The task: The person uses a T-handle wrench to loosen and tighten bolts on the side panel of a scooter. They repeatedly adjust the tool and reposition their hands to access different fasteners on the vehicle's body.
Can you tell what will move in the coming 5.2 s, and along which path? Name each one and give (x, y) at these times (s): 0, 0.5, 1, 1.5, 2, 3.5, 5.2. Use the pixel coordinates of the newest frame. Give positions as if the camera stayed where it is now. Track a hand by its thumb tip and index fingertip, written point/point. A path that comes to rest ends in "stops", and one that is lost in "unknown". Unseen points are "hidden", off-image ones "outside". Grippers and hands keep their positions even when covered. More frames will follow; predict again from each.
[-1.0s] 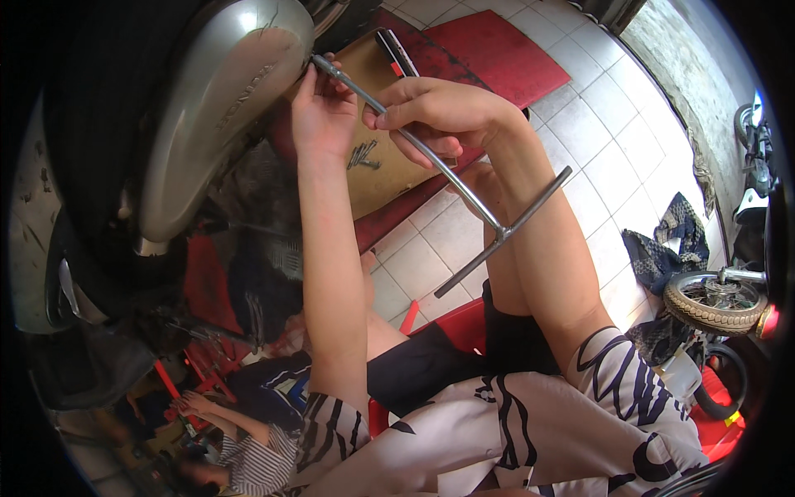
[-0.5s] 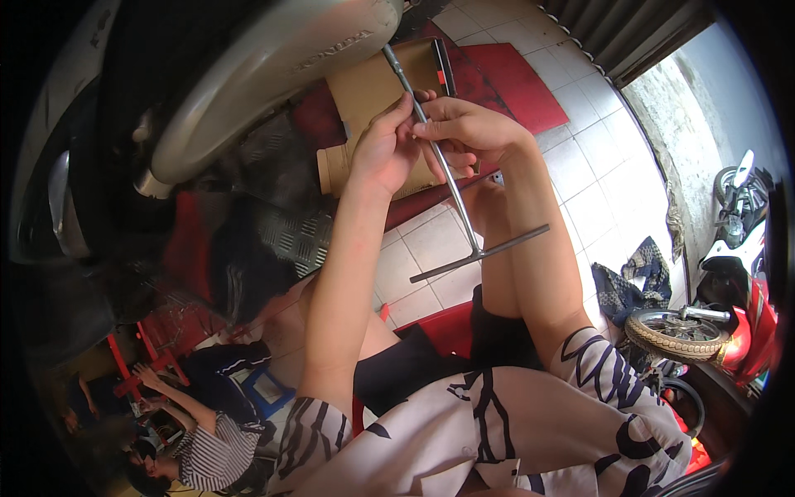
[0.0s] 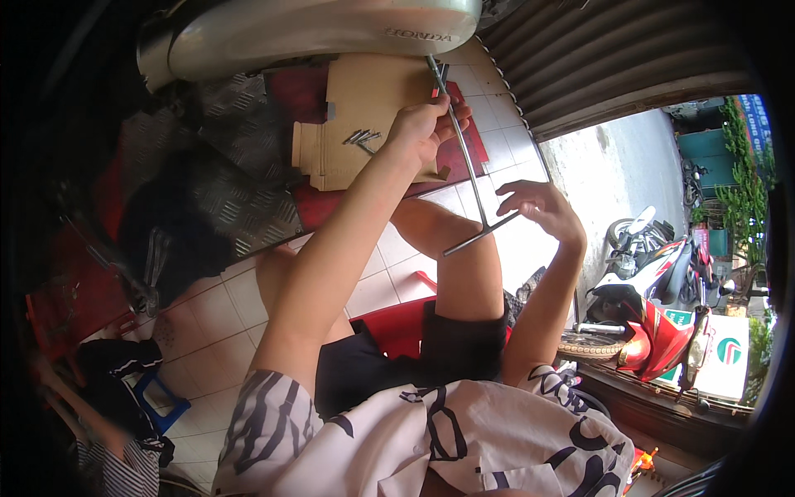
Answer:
metal T-handle socket wrench: (463, 147) (488, 137) (474, 140) (472, 137) (472, 136) (469, 135) (467, 141)
left hand: (444, 95)/(451, 99) (498, 162)/(512, 165) (488, 157)/(497, 162) (479, 144)/(492, 153) (475, 138)/(487, 146) (460, 117)/(473, 123) (458, 116)/(472, 123)
right hand: (519, 206)/(504, 204) (516, 214)/(490, 203) (519, 256)/(523, 201) (506, 261)/(507, 211) (482, 262)/(469, 228) (482, 260)/(476, 223) (480, 269)/(474, 224)

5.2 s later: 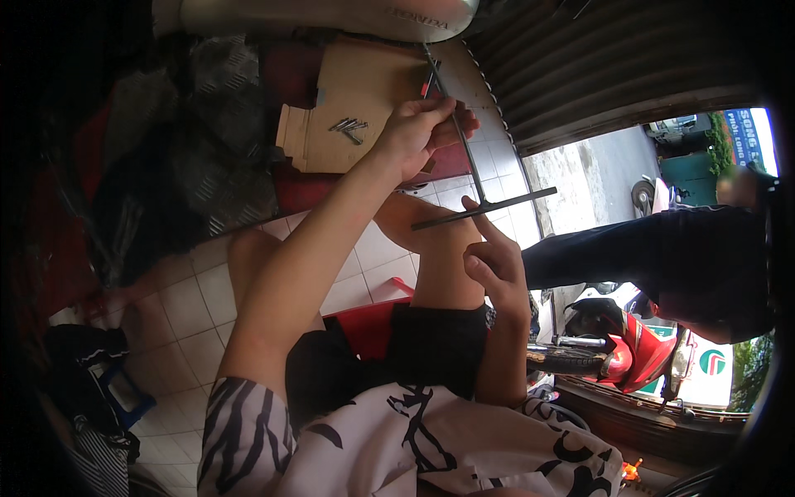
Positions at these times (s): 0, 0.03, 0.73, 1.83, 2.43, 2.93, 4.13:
metal T-handle socket wrench: (457, 124) (455, 122) (458, 122) (484, 215) (474, 205) (474, 219) (465, 197)
small steel bolt: hidden hidden hidden hidden (420, 112) (410, 139) (463, 75)
left hand: (449, 102)/(462, 110) (448, 101)/(462, 110) (450, 102)/(463, 110) (400, 119)/(401, 120) (419, 116)/(424, 105) (411, 135)/(425, 130) (465, 126)/(462, 85)
right hand: (467, 252)/(460, 209) (473, 246)/(462, 209) (490, 178)/(475, 204) (522, 279)/(499, 271) (523, 277)/(500, 270) (526, 280)/(505, 273) (444, 300)/(453, 253)

